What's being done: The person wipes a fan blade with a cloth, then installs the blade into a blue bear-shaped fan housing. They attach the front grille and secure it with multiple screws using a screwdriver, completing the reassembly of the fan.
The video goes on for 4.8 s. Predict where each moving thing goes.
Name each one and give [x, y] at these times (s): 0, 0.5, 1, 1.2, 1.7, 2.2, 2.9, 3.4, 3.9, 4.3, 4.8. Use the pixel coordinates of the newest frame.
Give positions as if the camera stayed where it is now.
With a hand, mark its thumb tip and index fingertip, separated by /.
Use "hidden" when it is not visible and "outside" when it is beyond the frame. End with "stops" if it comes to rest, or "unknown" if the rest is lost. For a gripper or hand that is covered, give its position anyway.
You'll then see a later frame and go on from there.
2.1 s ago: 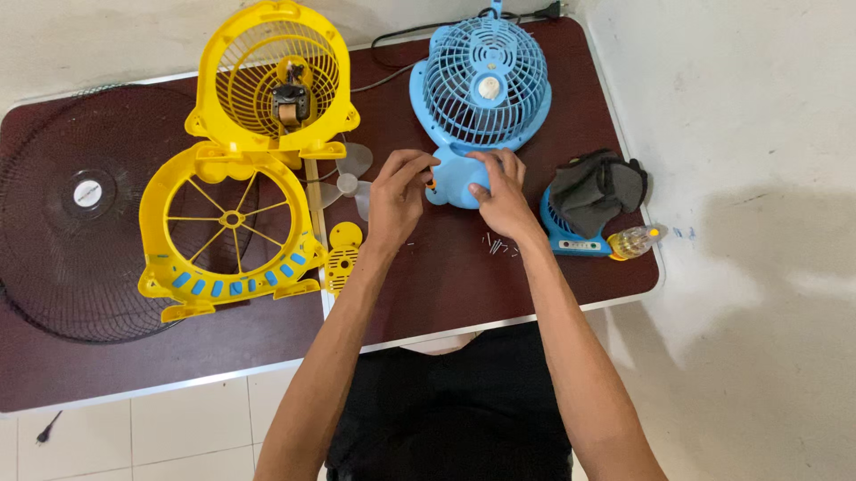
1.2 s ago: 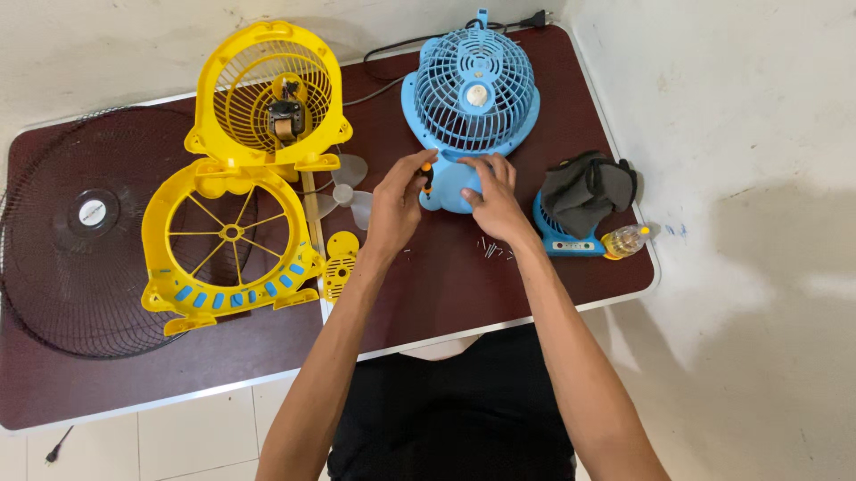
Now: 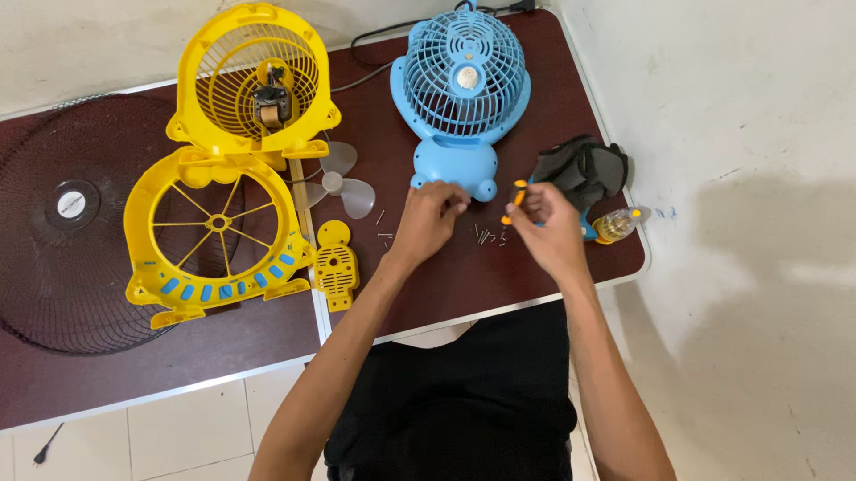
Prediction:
orange and black screwdriver: [514, 207] [513, 233] [497, 210] [493, 212] [494, 208] [492, 176] [495, 177] [504, 176] [489, 160] [476, 161] [469, 157]
blue bear-shaped fan: [460, 98] [460, 98] [451, 96] [450, 100] [444, 104] stops
left hand: [462, 208]/[466, 202] [449, 211]/[454, 177] [449, 200]/[459, 153] [432, 203]/[448, 156] [417, 210]/[435, 160] [418, 215]/[435, 165] [419, 214]/[437, 164] [423, 216]/[437, 165] [451, 187]/[441, 163] [452, 188]/[441, 164] [442, 186]/[443, 166]
right hand: [507, 205]/[515, 192] [512, 216]/[507, 206] [472, 229]/[470, 217] [472, 233]/[474, 223] [469, 229]/[475, 224] [462, 185]/[466, 180] [462, 188]/[466, 181] [483, 168]/[481, 149] [485, 158]/[490, 140] [469, 160]/[474, 142] [454, 164]/[467, 145]

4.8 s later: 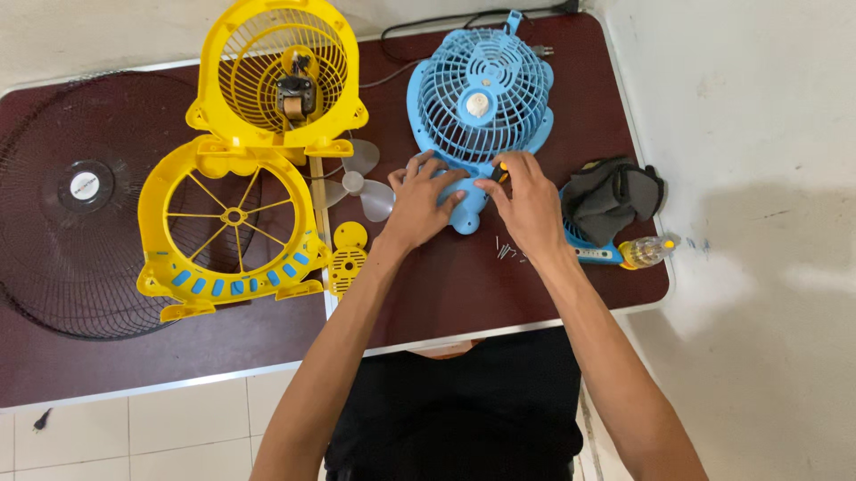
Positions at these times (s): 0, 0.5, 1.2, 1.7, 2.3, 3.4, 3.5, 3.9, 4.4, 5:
left hand: [464, 198]/[467, 177] [463, 197]/[466, 173] [463, 196]/[468, 172] [462, 196]/[466, 171] [463, 196]/[466, 171] [463, 196]/[468, 171] [462, 201]/[468, 170] [457, 229]/[467, 175] stops
right hand: [480, 180]/[497, 161] [489, 178]/[493, 161] [493, 179]/[503, 168] [495, 181]/[495, 159] [484, 180]/[491, 176] [483, 170]/[494, 165] [487, 176]/[494, 163] [485, 180]/[504, 176] stops

